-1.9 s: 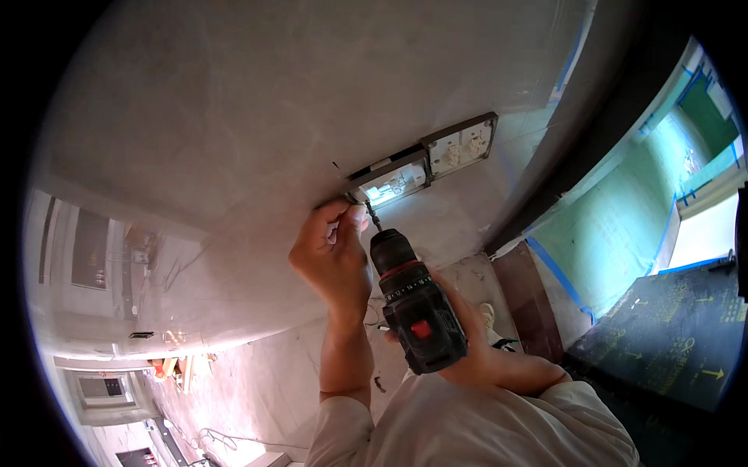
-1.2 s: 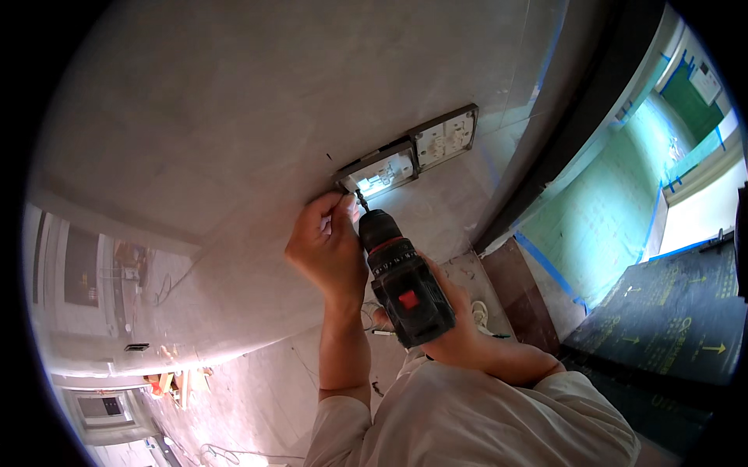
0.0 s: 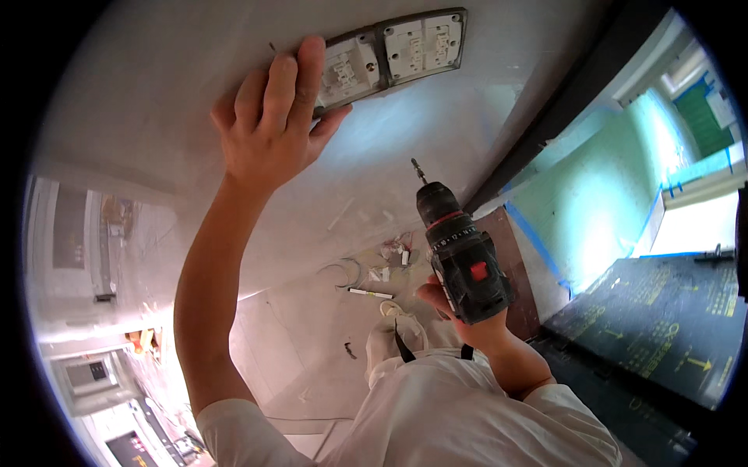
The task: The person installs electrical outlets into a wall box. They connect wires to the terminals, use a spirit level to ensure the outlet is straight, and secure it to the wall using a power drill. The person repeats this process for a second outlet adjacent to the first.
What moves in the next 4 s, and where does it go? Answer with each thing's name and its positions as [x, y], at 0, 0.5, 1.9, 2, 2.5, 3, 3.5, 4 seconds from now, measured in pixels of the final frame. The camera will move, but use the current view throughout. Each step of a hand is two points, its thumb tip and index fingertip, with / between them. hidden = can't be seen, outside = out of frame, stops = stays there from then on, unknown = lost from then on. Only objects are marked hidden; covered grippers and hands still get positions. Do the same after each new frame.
black and red cordless drill: [465, 257] [491, 257] [494, 230] [494, 232] [473, 228] [442, 228] [444, 231] hidden
white outlet module with gray frame: [345, 70] [331, 63] [335, 65] stops
left hand: [340, 106]/[312, 51] [330, 102]/[321, 41] [336, 99]/[322, 37] [335, 101]/[320, 39] [339, 102]/[320, 36] [341, 100]/[326, 39] [340, 101]/[322, 39] [344, 104]/[319, 40]
right hand: [417, 299]/[436, 269] [453, 295]/[466, 276] [438, 272]/[455, 237] [446, 275]/[459, 243] [435, 275]/[449, 212] [413, 269]/[425, 208] [418, 275]/[432, 196] unknown

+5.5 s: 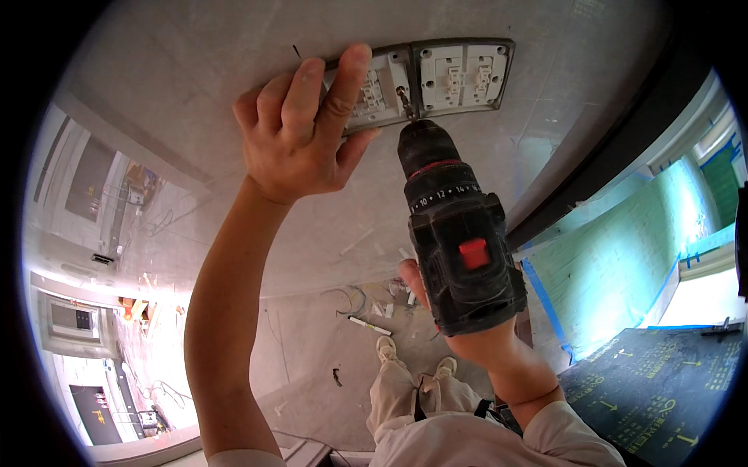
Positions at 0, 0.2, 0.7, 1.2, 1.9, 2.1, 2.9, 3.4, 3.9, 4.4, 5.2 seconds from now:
black and red cordless drill: hidden hidden [450, 219] [447, 217] [450, 214] [444, 213] [357, 256] [363, 238] [372, 238] [352, 238] [352, 236]
left hand: [373, 127]/[356, 60] [364, 119]/[360, 62] [361, 122]/[358, 63] [361, 120]/[360, 63] [362, 124]/[362, 64] [363, 124]/[362, 64] [366, 129]/[302, 71] [364, 126]/[306, 68] [364, 128]/[311, 70] [363, 124]/[296, 70] [368, 129]/[299, 70]

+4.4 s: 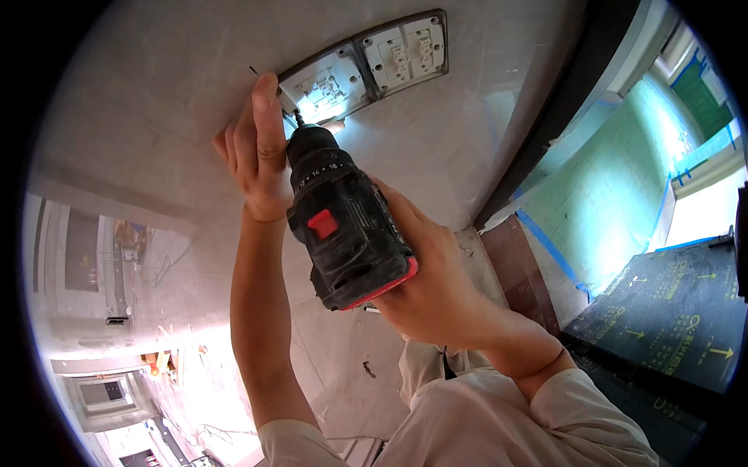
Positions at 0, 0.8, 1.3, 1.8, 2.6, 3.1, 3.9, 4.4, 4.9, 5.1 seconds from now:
black and red cordless drill: [342, 222] [342, 220] [341, 215] [339, 215] [346, 213] [398, 205] [411, 175] [410, 173] [365, 222] [357, 214]
left hand: [327, 119]/[254, 88] [332, 123]/[257, 87] [318, 119]/[270, 83] [293, 125]/[242, 76] [295, 130]/[255, 86] [345, 139]/[279, 86] [320, 119]/[291, 70] [335, 120]/[292, 73] [310, 122]/[255, 89] [311, 112]/[258, 85]
right hand: [354, 262]/[363, 173] [352, 259]/[359, 171] [351, 254]/[352, 175] [347, 257]/[353, 177] [329, 263]/[343, 191] [363, 253]/[383, 192] [378, 230]/[393, 172] [375, 226]/[395, 194] [354, 263]/[361, 201] [349, 254]/[352, 190]

